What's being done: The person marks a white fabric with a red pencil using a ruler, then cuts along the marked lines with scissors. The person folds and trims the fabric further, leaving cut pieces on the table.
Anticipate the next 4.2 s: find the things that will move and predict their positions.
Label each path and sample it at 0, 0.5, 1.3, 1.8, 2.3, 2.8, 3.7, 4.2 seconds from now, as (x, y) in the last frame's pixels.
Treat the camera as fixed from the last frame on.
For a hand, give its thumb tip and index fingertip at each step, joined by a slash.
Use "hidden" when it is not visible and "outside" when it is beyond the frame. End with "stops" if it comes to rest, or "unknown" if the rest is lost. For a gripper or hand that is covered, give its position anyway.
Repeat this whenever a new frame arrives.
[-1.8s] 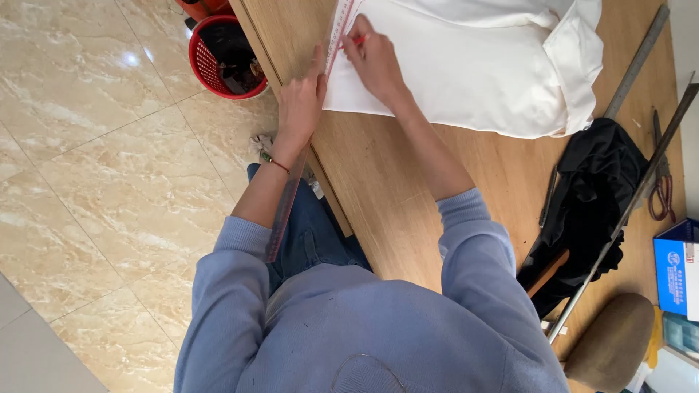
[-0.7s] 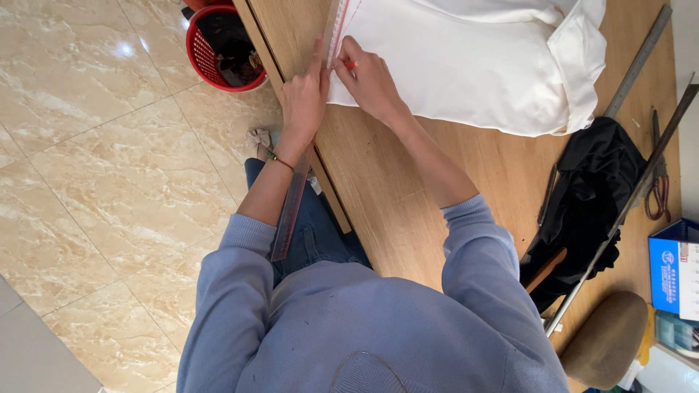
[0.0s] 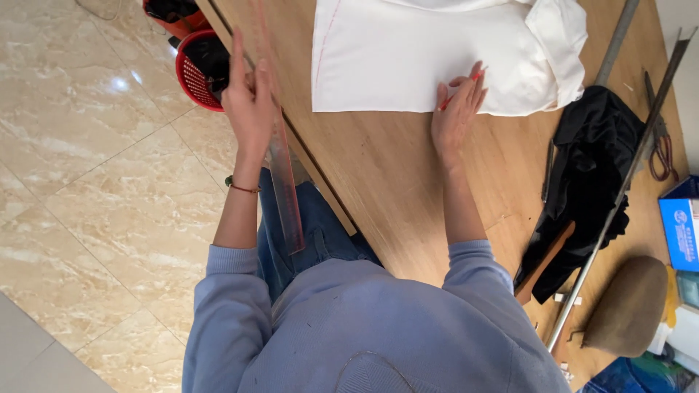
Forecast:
clear ruler with red markings: (273, 109) (288, 92) (407, 91) (492, 150) (443, 69) (501, 52) (543, 45) outside
red pencil: (463, 88) (474, 109) (416, 176) (462, 211) (443, 112) (499, 74) (552, 71) outside
white zippered garment: (448, 49) (448, 49) (448, 49) (448, 49) (448, 49) (420, 33) (457, 87) outside
left hand: (259, 63)/(232, 33) (270, 65)/(277, 68) (341, 71)/(345, 53) (335, 83)/(345, 34) outside outside (378, 90)/(381, 48) outside
right hand: (446, 85)/(450, 90) (450, 103)/(464, 108) (398, 160)/(412, 169) (452, 188)/(456, 207) (428, 90)/(430, 111) (486, 66)/(493, 70) (533, 55)/(541, 72) outside

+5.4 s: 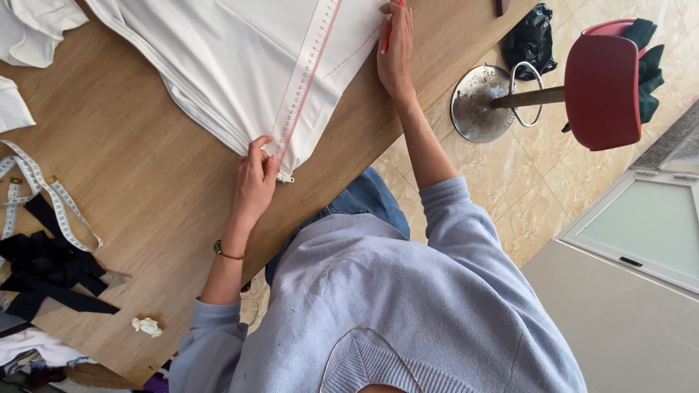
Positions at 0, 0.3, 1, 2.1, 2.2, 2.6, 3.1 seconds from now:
clear ruler with red markings: (297, 93) (290, 134) (269, 166) (266, 177) (265, 174) (274, 172) (274, 170)
red pencil: (389, 26) (351, 99) (351, 103) (361, 89) stops
left hand: (274, 157)/(272, 140) (280, 157)/(274, 134) (276, 157)/(277, 134) (275, 173)/(272, 147) (274, 172)/(274, 151) (283, 165)/(281, 145) (273, 169)/(277, 147)
right hand: (389, 22)/(382, 15) (347, 90)/(331, 88) (345, 100)/(342, 95) (347, 89)/(352, 82) (349, 90)/(353, 82) (345, 91)/(350, 83) (344, 92)/(349, 87)

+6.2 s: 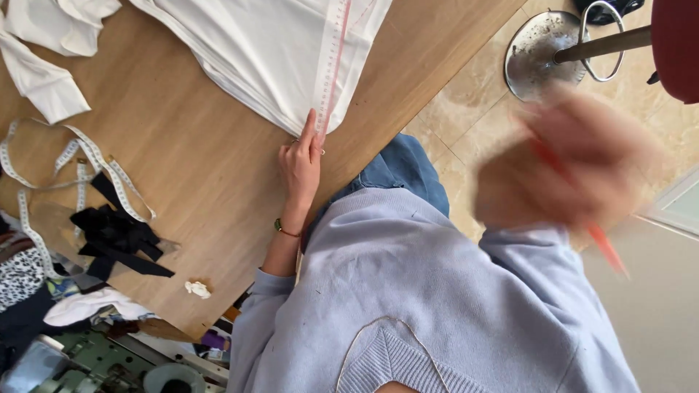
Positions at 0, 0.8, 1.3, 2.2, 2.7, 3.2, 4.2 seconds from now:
clear ruler with red markings: (319, 126) (323, 128) (320, 130) (317, 138) (318, 139) (317, 143) (281, 168)
red pencil: (573, 191) (373, 51) (365, 49) (351, 58) (346, 80) (342, 105) (336, 171)
left hand: (316, 136)/(312, 113) (320, 141)/(315, 116) (317, 142)/(312, 119) (320, 142)/(311, 118) (320, 143)/(312, 120) (324, 146)/(314, 122) (291, 171)/(270, 145)
right hand: (523, 130)/(492, 125) (378, 47)/(368, 51) (367, 47)/(363, 50) (348, 61)/(351, 66) (342, 78)/(349, 87) (337, 105)/(342, 108) (319, 171)/(321, 168)

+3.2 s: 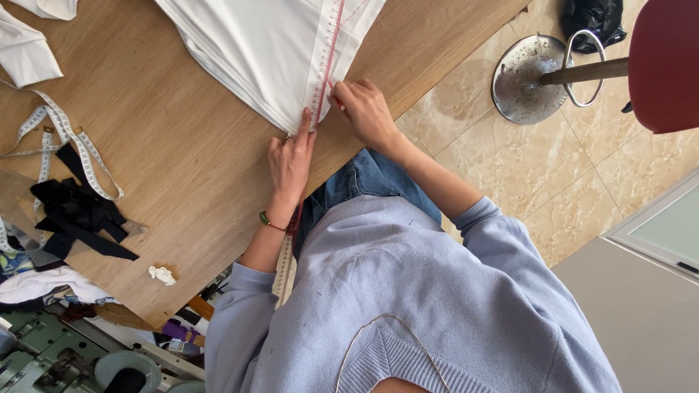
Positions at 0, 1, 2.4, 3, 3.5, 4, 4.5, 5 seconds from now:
clear ruler with red markings: (309, 131) (271, 151) outside outside outside outside outside hidden
red pencil: (337, 95) (326, 159) hidden outside hidden hidden hidden hidden
left hand: (316, 135)/(308, 110) (281, 156)/(262, 127) unknown
right hand: (332, 94)/(337, 98) (309, 157)/(311, 155) unknown

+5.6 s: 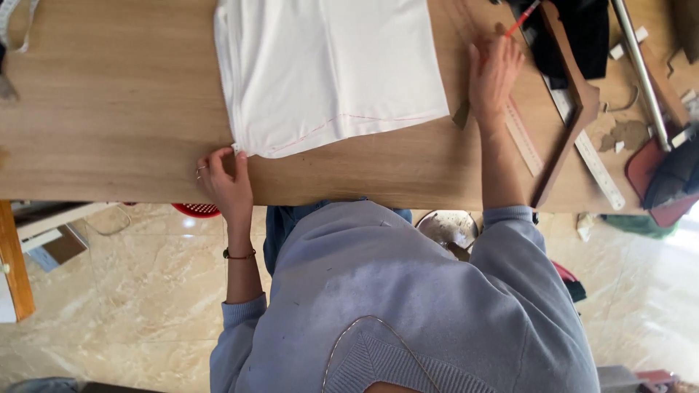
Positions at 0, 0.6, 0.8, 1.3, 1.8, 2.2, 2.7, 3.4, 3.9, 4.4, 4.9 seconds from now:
clear ruler with red markings: (488, 71) (462, 35) stops
red pencil: (513, 28) (292, 133) (262, 162) (142, 213) (43, 236) (15, 253) (2, 262) outside outside outside outside
white zippered garment: (328, 60) (312, 33) stops
left hand: (241, 154)/(232, 153) (287, 139)/(307, 138) (257, 157)/(270, 161) outside outside outside outside outside outside outside outside
right hand: (473, 44)/(495, 26) (302, 161)/(296, 156) (290, 168)/(286, 161) (170, 209)/(172, 208) (81, 229)/(86, 231) (55, 244)/(61, 245) (45, 249)/(50, 252) outside outside outside (20, 221)/(18, 220)

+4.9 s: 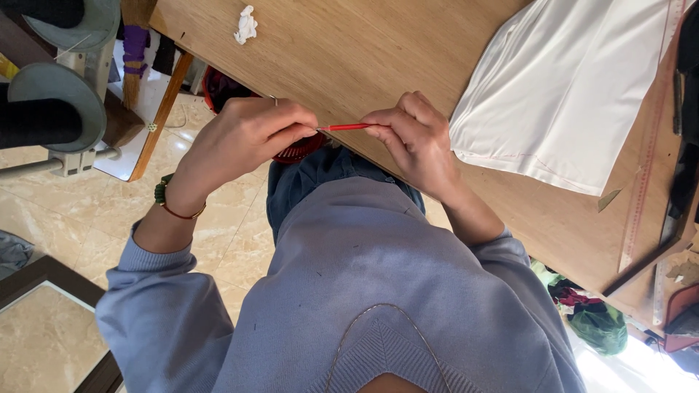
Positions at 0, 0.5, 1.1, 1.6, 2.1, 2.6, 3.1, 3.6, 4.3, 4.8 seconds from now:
red pencil: (347, 128) (246, 49) outside hidden hidden hidden hidden hidden hidden hidden
white zippered garment: (568, 79) (568, 79) (568, 79) (579, 131) (598, 135) (580, 118) (581, 116) (594, 120) (600, 121) (602, 123)
left hand: (311, 130)/(315, 131) (230, 78)/(230, 72) (161, 40)/(166, 42) (468, 110)/(457, 101) (487, 89)/(483, 93) (457, 59)/(455, 48) (430, 121)/(425, 121) (433, 115)/(432, 117) (437, 113)/(425, 115) (443, 114)/(445, 117)
right hand: (367, 125)/(364, 122) (366, 99)/(370, 65) (387, 135)/(389, 115) (502, 158)/(521, 140) (553, 137)/(569, 121) (522, 114)/(543, 89) (440, 127)/(444, 123) (460, 121)/(459, 122) (453, 125)/(455, 127) (451, 129)/(454, 122)

